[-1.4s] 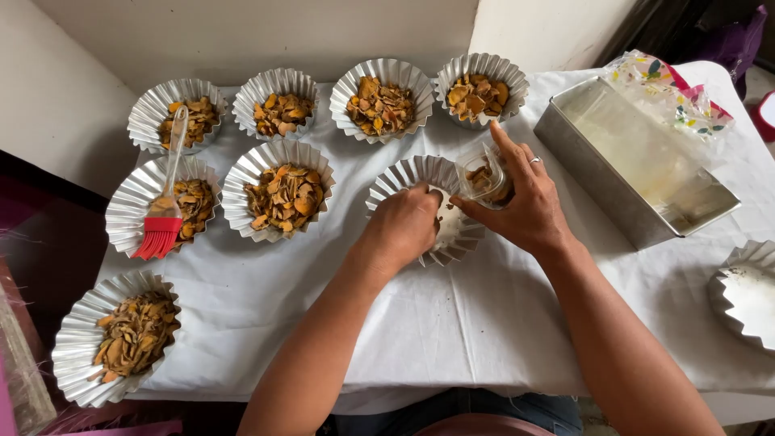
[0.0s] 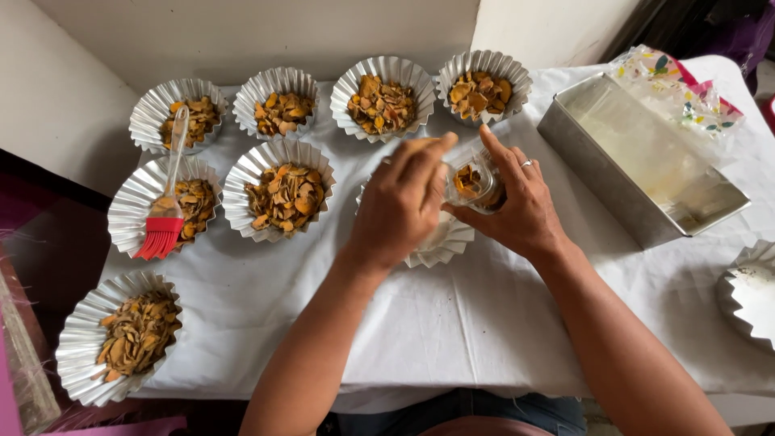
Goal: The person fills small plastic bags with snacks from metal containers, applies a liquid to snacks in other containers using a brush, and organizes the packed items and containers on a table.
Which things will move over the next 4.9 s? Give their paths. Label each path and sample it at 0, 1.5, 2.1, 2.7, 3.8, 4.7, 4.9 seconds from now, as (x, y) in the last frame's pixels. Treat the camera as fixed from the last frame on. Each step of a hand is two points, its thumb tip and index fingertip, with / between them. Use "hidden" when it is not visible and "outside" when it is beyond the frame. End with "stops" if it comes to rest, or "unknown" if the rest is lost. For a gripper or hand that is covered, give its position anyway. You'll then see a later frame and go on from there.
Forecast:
left hand: (439, 168)/(454, 139) (424, 227)/(429, 219) (413, 223)/(415, 225) (455, 169)/(471, 159) (408, 230)/(421, 223) (409, 226)/(415, 223) (408, 224)/(414, 220)

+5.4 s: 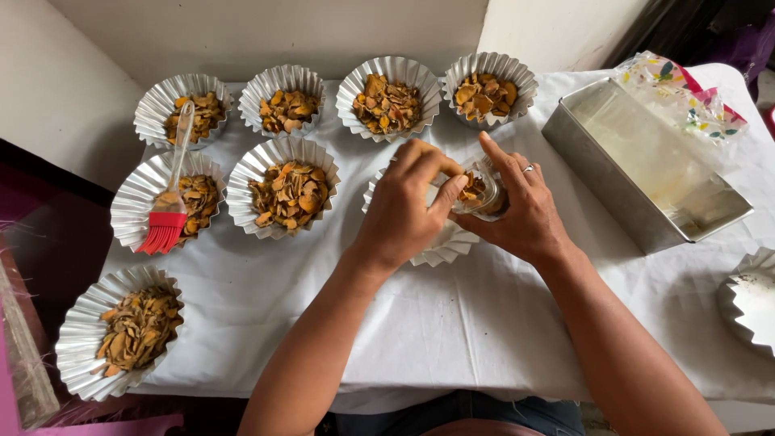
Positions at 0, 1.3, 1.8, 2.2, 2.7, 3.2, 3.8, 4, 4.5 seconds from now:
small clear plastic bag of snack slices: (481, 193) (480, 191) (485, 188) (488, 211) (486, 212) (457, 212) (430, 178) (433, 142) (427, 160)
fluted metal tin, nearly empty: (424, 218) (424, 218) (424, 218) (424, 218) (424, 218) (433, 220) (586, 283) (591, 280) (591, 280)
left hand: (463, 177)/(458, 173) (466, 177)/(466, 180) (478, 198)/(475, 179) (459, 182)/(469, 169) (463, 197)/(468, 174) (432, 182)/(433, 174) (417, 163)/(415, 161) (427, 167)/(425, 160) (417, 178)/(424, 154)
right hand: (456, 215)/(484, 138) (455, 214)/(487, 138) (460, 213)/(499, 133) (497, 183)/(479, 156) (513, 158)/(487, 139) (476, 213)/(477, 210) (623, 298)/(634, 276) (625, 293)/(657, 242) (460, 158)/(455, 126)

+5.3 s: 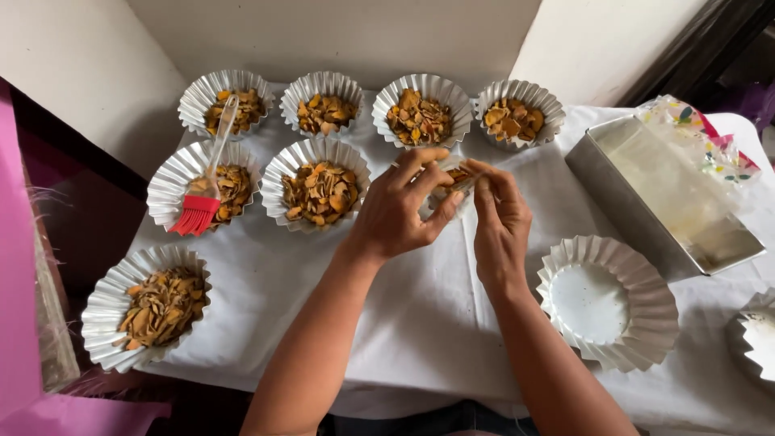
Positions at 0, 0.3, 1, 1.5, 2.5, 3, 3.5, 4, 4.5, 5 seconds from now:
small clear plastic bag of snack slices: (455, 184) (448, 207) (459, 211) (526, 235) (766, 311) stops
fluted metal tin, nearly empty: (603, 303) (603, 303) (603, 303) (603, 303) (528, 217) (508, 191) (506, 193) (506, 193) (531, 209) (531, 211)
fluted metal tin full of snack slices: (316, 184) (316, 184) (316, 184) (316, 184) (316, 184) (316, 184) (303, 185) (381, 195) (408, 192) (408, 192)
left hand: (459, 194)/(451, 182) (450, 178)/(450, 182) (453, 179)/(441, 156) (409, 161)/(403, 109) (501, 261)/(480, 236) (492, 237)/(470, 215) (366, 185)/(361, 185) (435, 227)/(437, 199) (360, 129)/(339, 136) (221, 173)/(209, 165)
right hand: (477, 176)/(469, 159) (465, 175)/(462, 159) (484, 170)/(476, 166) (579, 206)/(555, 197) unknown

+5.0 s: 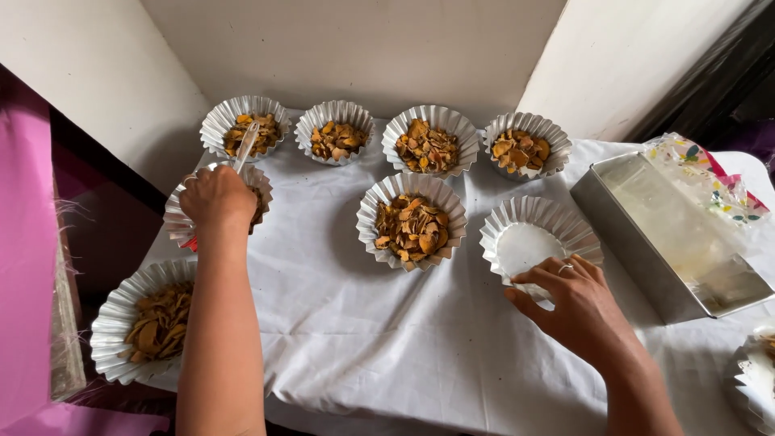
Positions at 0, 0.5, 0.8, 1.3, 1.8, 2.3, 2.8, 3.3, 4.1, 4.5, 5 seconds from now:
fluted metal tin, nearly empty: (539, 245) (533, 237) (561, 239) stops
red silicone brush with clear handle: (232, 176) (228, 116) (318, 153) (362, 180) (360, 178) (368, 179) (423, 216) (400, 207) (389, 218) (390, 200) (371, 195)
left hand: (241, 191)/(231, 183) (233, 146)/(223, 135) (354, 153)/(317, 138) (412, 184)/(376, 164) (407, 181)/(375, 150) (413, 185)/(393, 157) (457, 219)/(459, 210) (437, 208)/(439, 200) (441, 215)/(441, 207) (427, 204)/(428, 201) (411, 193)/(411, 192)
right hand: (510, 299)/(512, 286) (507, 285)/(514, 259) (424, 274)/(425, 262) (449, 281)/(457, 260) (451, 238)/(455, 229) (463, 233)/(465, 219) (480, 214)/(477, 204) (538, 226)/(541, 218) (463, 236)/(474, 234) (499, 223)/(506, 223) (475, 236)/(487, 224)

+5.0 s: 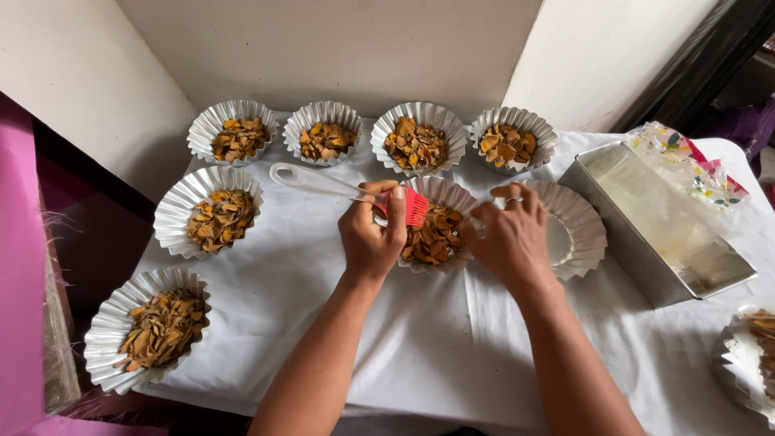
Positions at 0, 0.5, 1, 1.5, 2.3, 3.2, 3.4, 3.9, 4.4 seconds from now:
red silicone brush with clear handle: (358, 194) (363, 195) (376, 208) (370, 200) (374, 207) (373, 201) (371, 199) (362, 198) (363, 215)
curved orange snack slice: hidden hidden (495, 194) (562, 242) stops
left hand: (399, 190)/(399, 189) (405, 192)/(401, 190) (419, 200)/(408, 196) (408, 190)/(398, 190) (421, 199)/(411, 193) (411, 191)/(403, 189) (409, 190)/(400, 189) (404, 188)/(395, 187) (407, 201)/(401, 198)
right hand: (465, 230)/(476, 217) (457, 221)/(459, 214) (498, 192)/(500, 184) (444, 230)/(445, 219) (450, 227)/(453, 222) (428, 237)/(440, 221) (435, 247)/(442, 235) (435, 226)/(443, 221) (438, 218)/(445, 224)

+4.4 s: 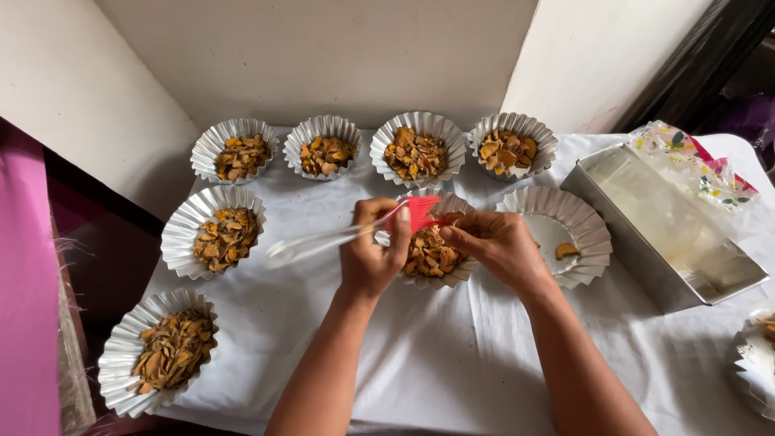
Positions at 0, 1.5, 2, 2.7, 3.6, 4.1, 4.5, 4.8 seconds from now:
red silicone brush with clear handle: (362, 230) (365, 224) (354, 221) (355, 213) (373, 214) (358, 217) stops
brown snack slice: (446, 220) (560, 245) stops
left hand: (406, 216)/(400, 212) (410, 207)/(400, 206) (400, 203)/(391, 203) (398, 205)/(392, 203) (413, 208)/(407, 205) (399, 205)/(394, 198) (396, 197)/(390, 195) (402, 200)/(396, 196)
right hand: (437, 231)/(445, 236) (451, 250)/(454, 245) (451, 228)/(450, 223) (527, 205)/(525, 213) (455, 212)/(450, 226) (511, 201)/(526, 218) (433, 237)/(435, 236) (425, 244)/(439, 239)

